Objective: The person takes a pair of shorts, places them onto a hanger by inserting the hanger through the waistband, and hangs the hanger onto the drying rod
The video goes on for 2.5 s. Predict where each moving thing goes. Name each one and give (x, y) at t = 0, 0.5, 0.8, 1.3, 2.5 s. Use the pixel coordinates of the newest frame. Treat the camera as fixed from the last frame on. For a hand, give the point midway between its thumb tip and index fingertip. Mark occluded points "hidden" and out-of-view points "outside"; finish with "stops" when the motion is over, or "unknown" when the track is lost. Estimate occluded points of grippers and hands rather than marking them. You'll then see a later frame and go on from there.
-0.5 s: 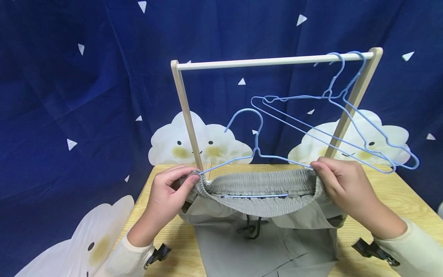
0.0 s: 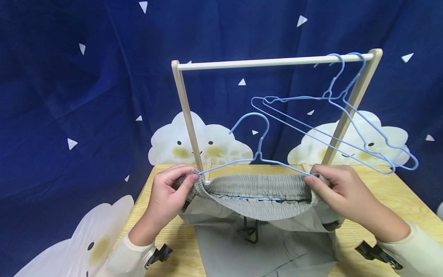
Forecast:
gray drawstring shorts: (262, 228) (264, 228) (271, 218) (285, 196) (266, 184)
blue wire hanger: (258, 165) (263, 162) (268, 146) (284, 108) (256, 110)
left hand: (201, 175) (204, 171) (200, 161) (204, 165) (233, 233)
right hand: (315, 184) (320, 180) (329, 167) (339, 134) (300, 139)

